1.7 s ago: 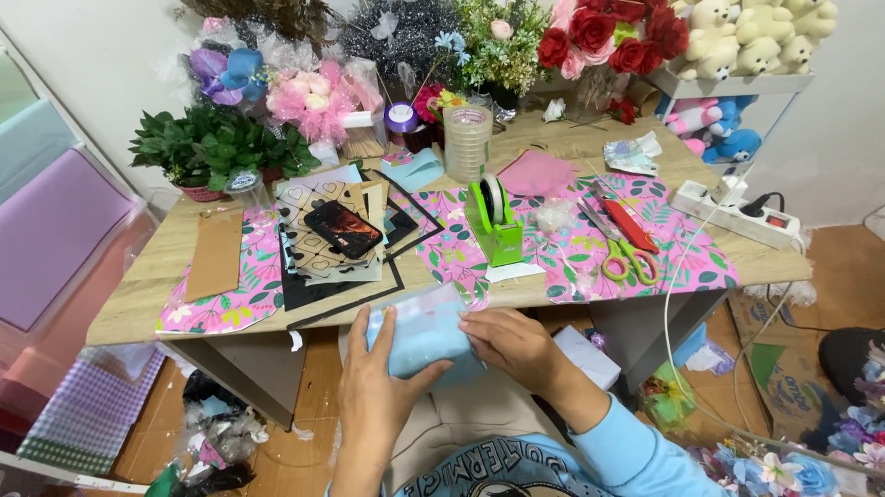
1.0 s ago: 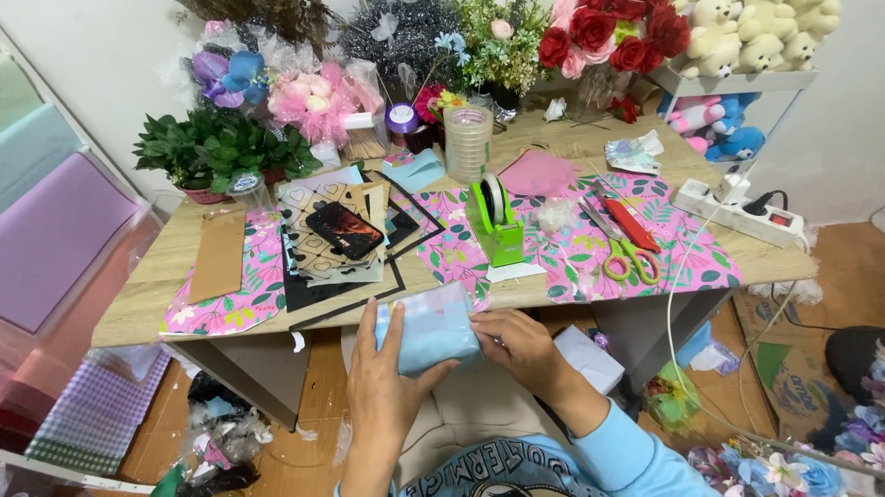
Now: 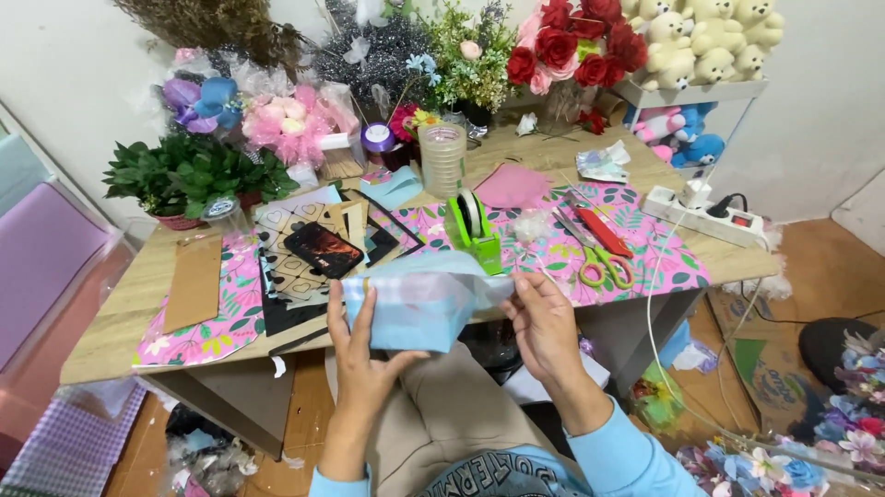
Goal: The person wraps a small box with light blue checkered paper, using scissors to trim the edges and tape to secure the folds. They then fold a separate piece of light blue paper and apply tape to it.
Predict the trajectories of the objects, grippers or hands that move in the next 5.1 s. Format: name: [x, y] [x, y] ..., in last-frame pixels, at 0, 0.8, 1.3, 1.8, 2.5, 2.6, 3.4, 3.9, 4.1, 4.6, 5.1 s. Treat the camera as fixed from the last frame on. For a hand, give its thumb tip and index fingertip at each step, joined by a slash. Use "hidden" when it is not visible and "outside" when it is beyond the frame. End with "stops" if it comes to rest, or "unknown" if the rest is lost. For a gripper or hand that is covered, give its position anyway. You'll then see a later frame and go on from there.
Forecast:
small box wrapped in light blue paper: [407, 311] [402, 297] [407, 313] [401, 313] [402, 317] [400, 313] [408, 317] [417, 308] [418, 308] [393, 303] [364, 307]
sheet of light blue paper: [473, 280] [444, 249] [437, 251] [442, 265] [468, 271] [468, 270] [484, 251] [496, 249] [494, 266] [498, 287] [506, 307]
left hand: [424, 359]/[371, 291] [337, 298]/[367, 293] [351, 295]/[382, 313] [347, 289]/[376, 316] [345, 290]/[380, 304] [343, 291]/[377, 306] [350, 325]/[370, 311] [441, 339]/[345, 296] [469, 336]/[379, 302] [438, 324]/[353, 291] [386, 320]/[309, 302]
right hand: [522, 281]/[516, 276] [515, 236]/[510, 219] [453, 292]/[434, 289] [460, 304]/[457, 301] [515, 298]/[504, 295] [513, 296]/[502, 292] [481, 314]/[466, 284] [477, 297]/[478, 286] [479, 304]/[481, 291] [477, 328]/[480, 329] [492, 341]/[493, 344]

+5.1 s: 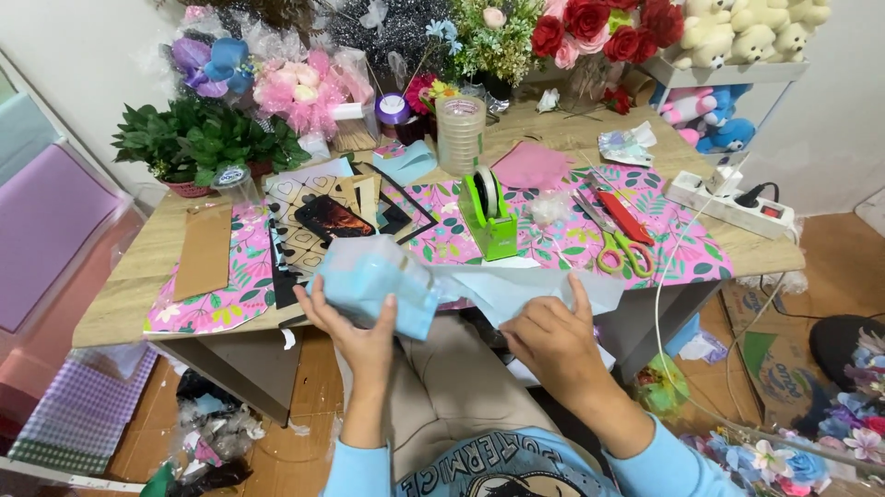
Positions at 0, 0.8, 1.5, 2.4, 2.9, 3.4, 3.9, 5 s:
small box wrapped in light blue paper: [378, 286] [344, 290] [329, 262] [417, 216] stops
sheet of light blue paper: [523, 291] [506, 311] [518, 323] [505, 321] [487, 350] [493, 329] [466, 328] [416, 303]
left hand: [398, 299]/[320, 278] [373, 312]/[290, 312] [379, 285]/[277, 282] [372, 263]/[395, 237] [449, 333]/[447, 304] [469, 357]/[464, 324] [479, 358]/[477, 346] [459, 325]/[477, 314]
right hand: [506, 326]/[507, 329] [512, 363]/[512, 355] [566, 339]/[565, 329] [572, 332]/[579, 324] [546, 353]/[541, 351] [497, 341]/[494, 310] [502, 351]/[504, 353] [497, 355]/[498, 374]

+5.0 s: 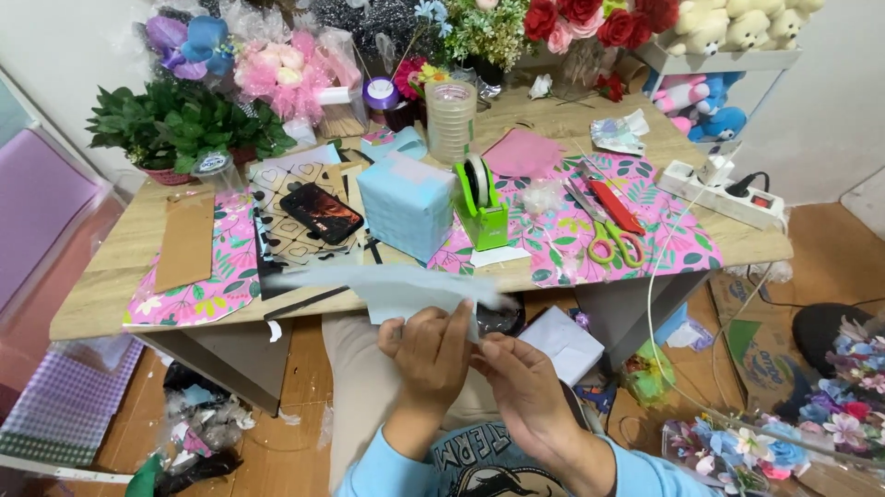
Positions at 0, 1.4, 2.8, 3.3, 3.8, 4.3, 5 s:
sheet of light blue paper: [404, 293] [368, 308] [417, 389] [427, 391] [418, 388] [423, 390] [430, 384]
left hand: [448, 315]/[467, 303] [422, 329]/[432, 360] [379, 361]/[378, 367] [383, 357]/[387, 352] [381, 355]/[386, 350] [390, 357]/[393, 351] [396, 341]/[401, 346]
right hand: [487, 345]/[488, 364] [481, 337]/[485, 348] [541, 194]/[554, 189] [542, 190]/[552, 194] [560, 176]/[562, 181] [463, 299]/[448, 273] [479, 327]/[477, 327]

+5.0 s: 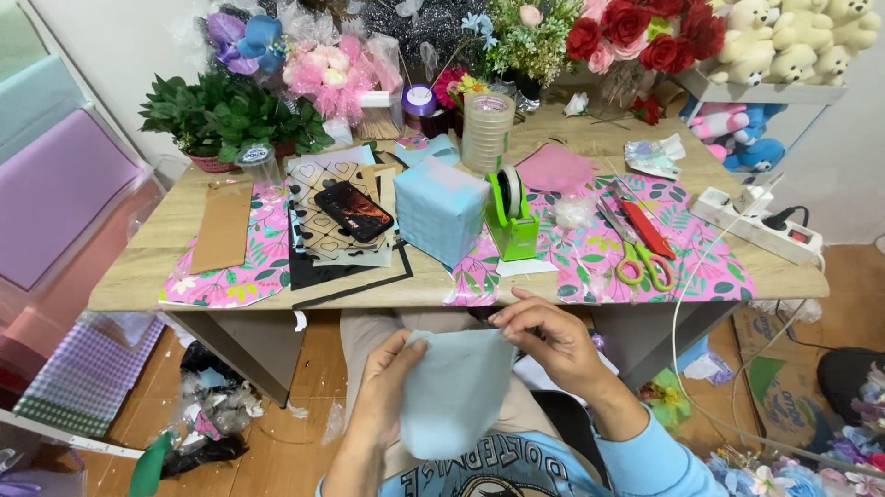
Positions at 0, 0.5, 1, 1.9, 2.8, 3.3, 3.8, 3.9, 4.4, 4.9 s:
sheet of light blue paper: [455, 388] [448, 395] [447, 394] [454, 387] [472, 395] [468, 389] [468, 401] [467, 403] [477, 424] [468, 414]
left hand: [422, 343]/[428, 348] [394, 348]/[408, 348] [417, 348]/[425, 355] [428, 350]/[429, 371] [444, 355]/[446, 346] [452, 351]/[453, 349] [454, 361]/[462, 339] [461, 368]/[461, 343] [459, 396]/[462, 380] [451, 379]/[451, 370]
right hand: [508, 336]/[506, 336] [586, 230]/[579, 223] [562, 219]/[598, 194] [576, 225]/[583, 208] [467, 354]/[475, 362] [465, 368]/[466, 360] [472, 360]/[468, 356] [472, 365]/[473, 364] [474, 382]/[482, 381] [462, 378]/[462, 379]

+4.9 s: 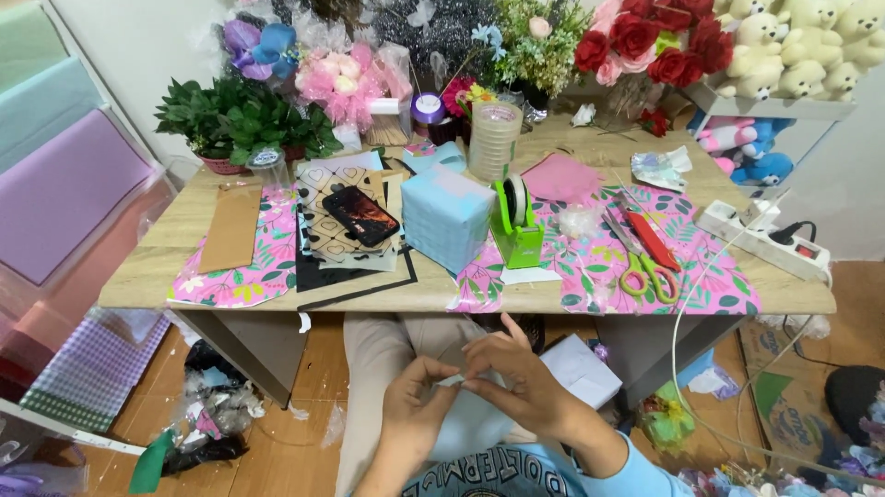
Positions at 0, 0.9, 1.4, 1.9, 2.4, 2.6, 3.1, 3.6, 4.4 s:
sheet of light blue paper: [470, 421] [478, 429] [480, 425] [488, 430] [495, 430] [494, 438] [499, 431] [488, 431] [489, 430]
left hand: [454, 385]/[454, 376] [452, 386]/[468, 376] [454, 380]/[462, 369] [459, 386]/[462, 372] [462, 378]/[469, 373] [463, 381]/[468, 377] [472, 388]/[481, 377] [465, 388]/[477, 376] [466, 402]/[478, 377]
right hand: [466, 385]/[465, 386] [474, 384]/[474, 385] [468, 374]/[468, 363] [474, 376]/[476, 373] [492, 384]/[495, 378] [503, 397]/[509, 354] [495, 395]/[499, 391] [492, 385]/[484, 386] [485, 385]/[483, 384]

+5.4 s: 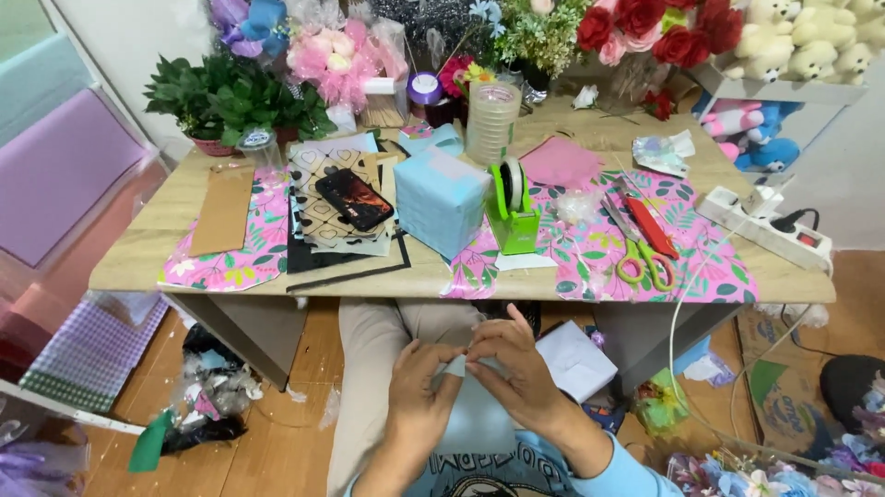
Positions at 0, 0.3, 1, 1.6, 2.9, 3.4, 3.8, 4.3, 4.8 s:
sheet of light blue paper: [473, 414] [472, 422] [468, 420] [475, 415] [469, 421] [484, 427] [484, 429] [500, 421] [503, 430]
left hand: [452, 373]/[463, 355] [458, 373]/[470, 364] [459, 371]/[466, 359] [428, 355]/[467, 356] [460, 378]/[467, 372] [475, 380]/[480, 374] [482, 379]/[479, 383] [465, 374]/[483, 380] [475, 399]/[479, 398]
right hand: [471, 364]/[467, 364] [476, 366]/[472, 368] [469, 361]/[469, 363] [476, 362]/[474, 366] [479, 374]/[484, 372] [482, 375]/[487, 374] [491, 386]/[496, 389] [491, 375]/[494, 370] [482, 399]/[486, 397]

